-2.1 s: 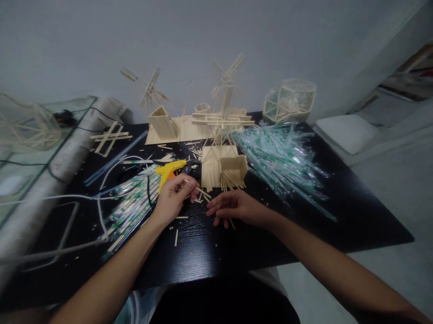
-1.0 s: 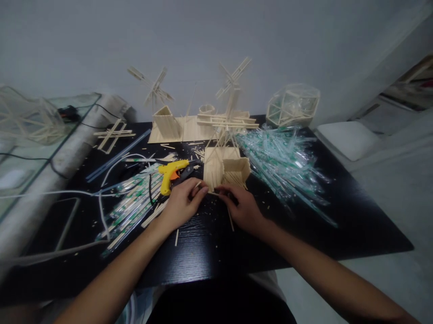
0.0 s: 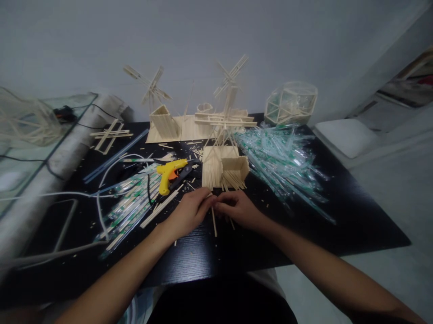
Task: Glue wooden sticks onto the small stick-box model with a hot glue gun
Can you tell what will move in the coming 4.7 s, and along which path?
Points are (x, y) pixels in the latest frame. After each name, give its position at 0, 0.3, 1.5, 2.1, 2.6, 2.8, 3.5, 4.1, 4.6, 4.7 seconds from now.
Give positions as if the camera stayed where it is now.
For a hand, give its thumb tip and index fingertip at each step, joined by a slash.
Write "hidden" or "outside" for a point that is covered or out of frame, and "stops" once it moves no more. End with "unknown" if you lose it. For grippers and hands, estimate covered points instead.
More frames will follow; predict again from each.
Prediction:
thin wooden stick: (214, 221) (222, 217) (215, 199) (214, 201) hidden hidden hidden hidden hidden hidden
left hand: (215, 197)/(209, 208) (216, 197)/(211, 208) (203, 187)/(203, 191) (214, 195)/(210, 210) (215, 194)/(211, 210) (216, 195)/(213, 212) (217, 196)/(212, 212) stops
right hand: (212, 206)/(215, 213) (215, 202)/(215, 209) (217, 192)/(217, 197) (212, 200)/(216, 212) (214, 201)/(215, 213) (215, 201)/(215, 215) (213, 202)/(214, 215) (213, 201)/(217, 214) (214, 201)/(213, 214) (214, 202)/(211, 214)

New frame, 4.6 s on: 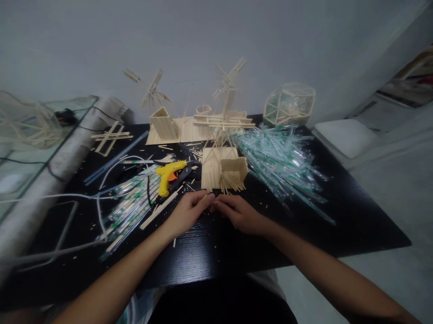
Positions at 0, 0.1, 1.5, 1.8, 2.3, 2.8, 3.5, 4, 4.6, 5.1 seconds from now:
right hand: (213, 202)/(213, 215) (213, 203)/(210, 215) (211, 202)/(214, 219) (211, 209)/(215, 223) (214, 207)/(215, 220) (216, 207)/(223, 216) (216, 209)/(211, 212) (216, 207)/(225, 216) (213, 204)/(213, 217) (217, 207)/(224, 215)

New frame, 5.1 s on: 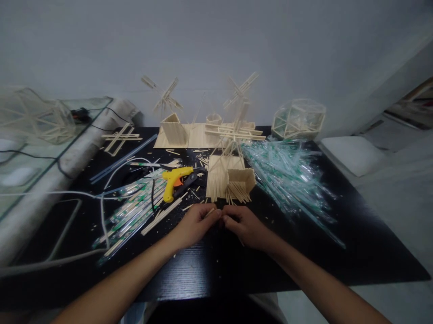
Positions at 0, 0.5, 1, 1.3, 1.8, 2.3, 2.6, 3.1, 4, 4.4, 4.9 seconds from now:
thin wooden stick: hidden hidden hidden hidden (217, 212) (220, 238) (223, 239) (228, 227) (219, 209) (213, 204) (217, 205)
short wooden stick: (210, 212) (208, 208) (209, 210) (206, 208) (202, 208) (210, 214) (210, 212) (208, 208) (198, 202) (199, 206) (198, 207)
left hand: (222, 211)/(216, 227) (220, 206)/(208, 221) (218, 208)/(208, 222) (214, 204)/(206, 219) (214, 202)/(204, 219) (221, 212)/(210, 227) (224, 208)/(212, 224) (224, 204)/(211, 222) (211, 197)/(207, 208) (217, 205)/(215, 211) (218, 206)/(216, 211)
right hand: (222, 218)/(228, 227) (218, 215)/(220, 229) (217, 215)/(216, 216) (220, 210)/(219, 214) (213, 216)/(215, 217) (213, 227)/(218, 238) (216, 223)/(226, 235) (221, 212)/(234, 227) (223, 204)/(217, 205) (218, 209)/(218, 218) (219, 210)/(223, 224)

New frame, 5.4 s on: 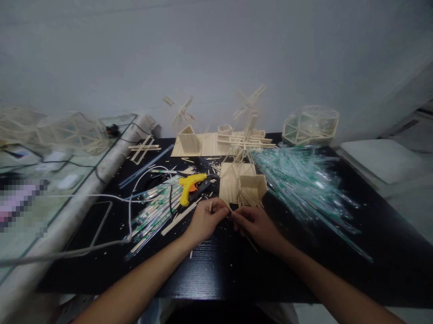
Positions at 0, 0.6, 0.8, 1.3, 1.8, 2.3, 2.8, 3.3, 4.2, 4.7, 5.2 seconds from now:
thin wooden stick: (229, 209) (229, 208) (229, 207) (227, 208) (229, 208) (227, 208) (228, 210) (233, 208) (231, 216) stops
short wooden stick: (210, 207) (215, 207) (215, 209) (212, 212) (212, 209) (209, 209) (210, 213) (211, 208) (220, 220) stops
left hand: (229, 209)/(229, 215) (232, 207)/(229, 216) (232, 207)/(228, 217) (230, 209)/(232, 217) (229, 207)/(229, 217) (225, 208)/(228, 217) (222, 210)/(224, 216) (225, 204)/(216, 218) (235, 218)/(233, 221) (235, 216)/(234, 226) (237, 216)/(236, 227)
right hand: (229, 213)/(235, 227) (229, 213)/(236, 228) (230, 213)/(236, 228) (230, 214)/(235, 228) (229, 212)/(233, 226) (228, 214)/(230, 227) (234, 213)/(232, 222) (235, 211)/(230, 216) (237, 201)/(242, 226) (239, 204)/(241, 227) (239, 206)/(245, 226)

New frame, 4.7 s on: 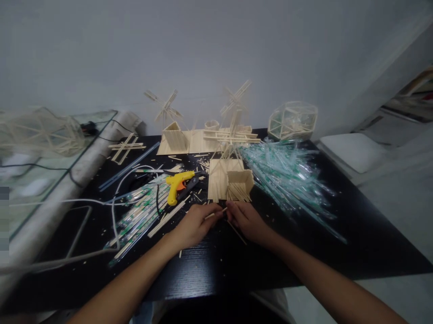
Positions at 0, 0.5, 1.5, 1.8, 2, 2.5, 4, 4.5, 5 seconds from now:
thin wooden stick: (220, 212) (222, 213) (225, 211) (223, 208) (224, 205) (223, 209) (226, 199) stops
short wooden stick: (210, 216) (209, 216) (205, 212) (206, 210) (203, 210) (206, 214) (203, 211) (204, 215) (204, 216)
left hand: (223, 212)/(223, 222) (226, 212)/(225, 223) (227, 211)/(219, 225) (222, 203)/(217, 223) (222, 205)/(221, 215) (224, 210)/(217, 223) (219, 204)/(219, 213) (220, 207)/(219, 213) (219, 209)/(217, 214)
right hand: (227, 200)/(230, 222) (227, 202)/(233, 221) (228, 201)/(232, 222) (228, 197)/(230, 219) (231, 194)/(231, 215) (227, 202)/(228, 221) (233, 192)/(226, 205) (222, 206)/(222, 207) (222, 204)/(222, 210)

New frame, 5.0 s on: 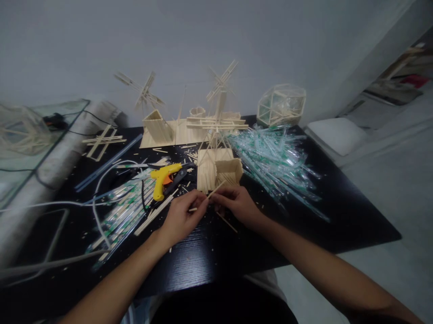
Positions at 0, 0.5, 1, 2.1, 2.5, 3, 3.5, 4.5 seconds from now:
thin wooden stick: (216, 189) (215, 192) (214, 191) (206, 201) (209, 203) (209, 202) (210, 202) (214, 198)
left hand: (208, 201)/(207, 206) (209, 202)/(209, 211) (207, 202)/(207, 212) (200, 193)/(195, 208) (203, 197)/(196, 212) (204, 197)/(202, 211) (203, 198)/(199, 212) (201, 195)/(198, 208)
right hand: (210, 196)/(211, 201) (211, 200)/(212, 205) (211, 199)/(212, 204) (208, 207)/(206, 204) (206, 206)/(207, 205) (207, 205)/(201, 204) (208, 203)/(209, 204) (208, 205)/(209, 206)

